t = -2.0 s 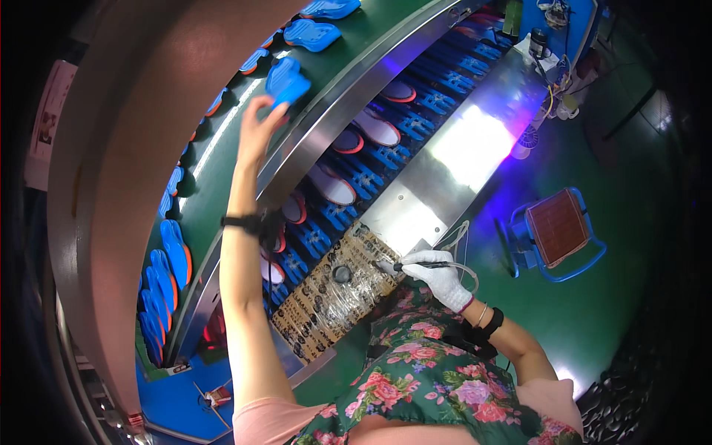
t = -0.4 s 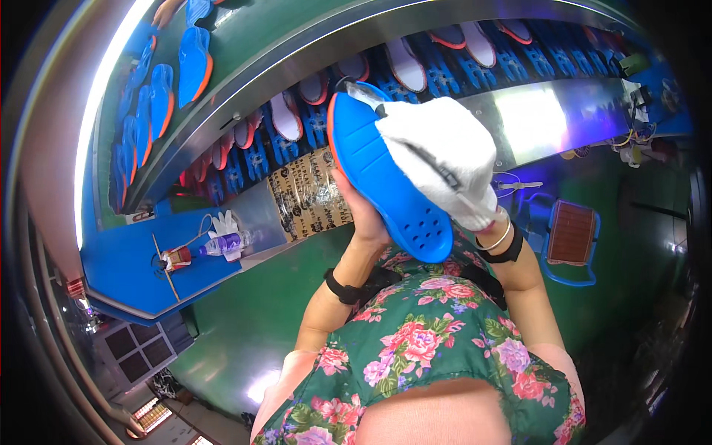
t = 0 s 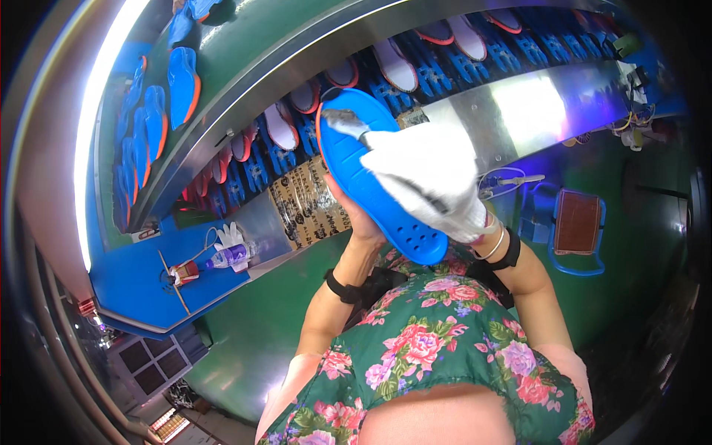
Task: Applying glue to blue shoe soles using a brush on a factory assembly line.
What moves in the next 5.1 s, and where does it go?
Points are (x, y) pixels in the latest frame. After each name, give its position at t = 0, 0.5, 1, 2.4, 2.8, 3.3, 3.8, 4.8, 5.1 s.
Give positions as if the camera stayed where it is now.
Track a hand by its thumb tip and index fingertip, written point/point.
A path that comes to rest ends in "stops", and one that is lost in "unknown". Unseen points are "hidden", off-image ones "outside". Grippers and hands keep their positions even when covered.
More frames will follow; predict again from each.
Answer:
glue brush with feed tube: (380, 147) (374, 205) (390, 186) (395, 230) (394, 238) (408, 219) (425, 200) (405, 148) (401, 142)
blue shoe sole with orange rim: (376, 178) (360, 177) (344, 174) (341, 158) (366, 163) (362, 171) (384, 190) (391, 153) (383, 144)
left hand: (318, 177)/(365, 142) (305, 182)/(355, 145) (284, 184)/(342, 147) (283, 144)/(362, 132) (304, 134)/(386, 142) (320, 145)/(381, 150) (359, 181)/(387, 176) (369, 177)/(405, 155) (353, 164)/(396, 144)
right hand: (391, 181)/(377, 163) (383, 214)/(370, 203) (394, 210)/(384, 196) (396, 255)/(385, 246) (400, 259)/(391, 254) (411, 227)/(404, 217) (424, 206)/(419, 197) (413, 178)/(396, 159) (410, 169)/(395, 150)

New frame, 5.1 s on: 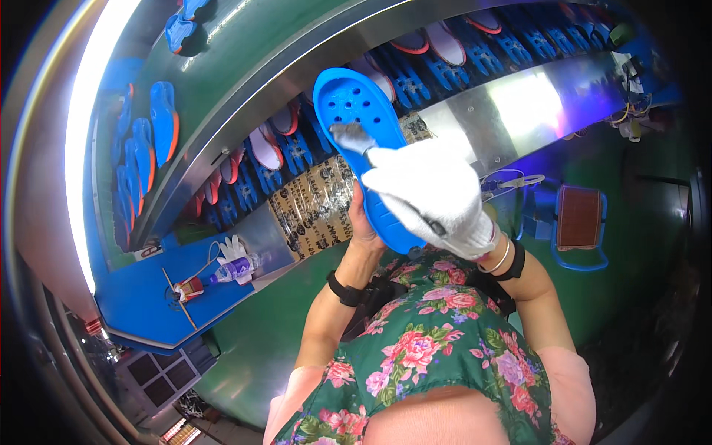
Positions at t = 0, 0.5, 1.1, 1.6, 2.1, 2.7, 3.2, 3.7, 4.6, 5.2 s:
glue brush with feed tube: (385, 165) (391, 182) (390, 238) (400, 230) (399, 263) (403, 270) (401, 270) (415, 148) (405, 200) (418, 184)
blue shoe sole with orange rim: (372, 159) (345, 151) (341, 152) (345, 157) (360, 159) (389, 177) (367, 172) (372, 182) (188, 117) (175, 97)
left hand: (343, 182)/(386, 157) (314, 168)/(370, 134) (303, 166)/(373, 135) (303, 174)/(375, 145) (310, 163)/(383, 152) (343, 166)/(374, 167) (326, 169)/(376, 162) (335, 180)/(388, 171) (175, 148)/(203, 104) (253, 53)/(275, 36)
right hand: (396, 191)/(378, 174) (393, 195)/(385, 180) (393, 242)/(386, 235) (403, 245)/(395, 239) (404, 278)/(393, 275) (412, 287)/(405, 285) (405, 281)/(403, 274) (415, 170)/(397, 164) (406, 205)/(400, 195) (420, 186)/(415, 179)

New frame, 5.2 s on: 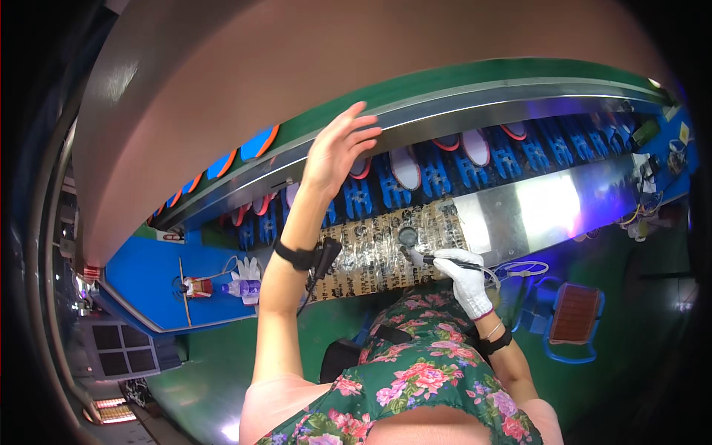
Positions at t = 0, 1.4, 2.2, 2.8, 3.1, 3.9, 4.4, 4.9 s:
glue brush with feed tube: (437, 260) (503, 250) (524, 238) (504, 258) (491, 274) (488, 277) (477, 306) (479, 308)
blue shoe sole with orange rim: hidden (402, 214) (477, 259) (455, 259) (444, 246) (433, 234) (413, 226) (426, 234)
left hand: (346, 117)/(361, 106) (396, 228)/(414, 208) (442, 242)/(471, 219) (417, 240)/(451, 218) (404, 239)/(437, 218) (383, 223)/(453, 212) (367, 221)/(435, 207) (375, 213)/(448, 211)
right hand: (438, 263)/(436, 256) (499, 257)/(497, 239) (515, 259)/(522, 239) (501, 276)/(506, 259) (494, 281)/(495, 267) (485, 297)/(488, 283) (476, 320)/(480, 312) (475, 323)/(475, 314)

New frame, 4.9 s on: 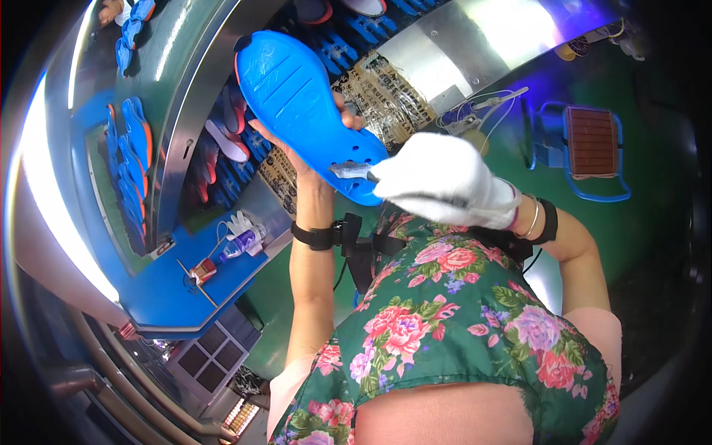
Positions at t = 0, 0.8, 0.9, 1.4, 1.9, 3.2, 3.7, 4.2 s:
glue brush with feed tube: (389, 179) (391, 203) (396, 188) (389, 124) (361, 109) (320, 141) (336, 135) (352, 196)
blue shoe sole with orange rim: (308, 117) (348, 118) (339, 119) (365, 126) (333, 112) (304, 110) (289, 114) (290, 115)
left hand: (244, 132)/(316, 79) (277, 95)/(359, 89) (271, 101)/(355, 83) (345, 129)/(371, 115) (292, 141)/(345, 98) (280, 133)/(328, 91) (267, 134)/(320, 86) (251, 143)/(319, 84)
right hand: (397, 200)/(382, 190) (397, 214)/(385, 210) (401, 196)/(391, 189) (393, 136)/(383, 124) (370, 125)/(356, 107) (334, 157)/(311, 146) (348, 155)/(332, 143) (360, 205)/(347, 196)

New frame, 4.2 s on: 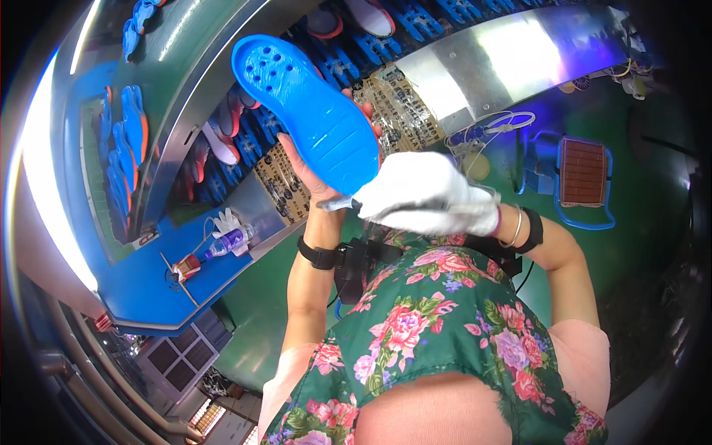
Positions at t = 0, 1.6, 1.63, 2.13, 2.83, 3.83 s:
glue brush with feed tube: (374, 204) (359, 197) (355, 203) (375, 154) (405, 156) (390, 157)
blue shoe sole with orange rim: (313, 115) (341, 117) (339, 115) (338, 122) (272, 158) (151, 94)
left hand: (269, 137)/(345, 89) (282, 118)/(343, 111) (281, 116)/(345, 108) (292, 129)/(350, 113) (234, 200)/(295, 133) (172, 90)/(118, 122)
right hand: (380, 213)/(370, 203) (372, 227)/(364, 221) (370, 231)/(362, 227) (382, 160)/(374, 151) (407, 169)/(397, 155) (390, 160)/(384, 153)

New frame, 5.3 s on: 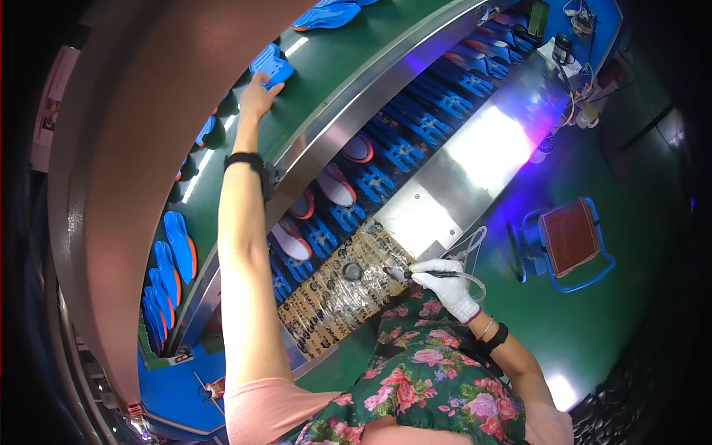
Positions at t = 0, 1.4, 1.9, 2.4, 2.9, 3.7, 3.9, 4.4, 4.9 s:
glue brush with feed tube: (421, 274) (327, 288) (317, 308) (312, 308) (333, 335) (350, 323) (353, 345) (359, 338) (365, 354)
blue shoe sole with orange rim: (271, 67) (338, 294) (345, 305) (329, 306) (318, 306) (300, 302) (299, 296) (309, 297) (333, 294)
left hand: (281, 87)/(266, 83) (291, 308)/(319, 268) (300, 316)/(334, 274) (286, 319)/(313, 279) (277, 319)/(320, 280) (266, 321)/(313, 287) (264, 316)/(308, 284) (265, 304)/(313, 273) (283, 280)/(347, 270)
right hand: (415, 279)/(412, 273) (347, 299)/(335, 289) (332, 315)/(316, 310) (331, 323)/(312, 318) (346, 338)/(333, 334) (360, 338)/(347, 332) (361, 349)/(351, 345) (368, 353)/(358, 350) (374, 364)/(364, 364)

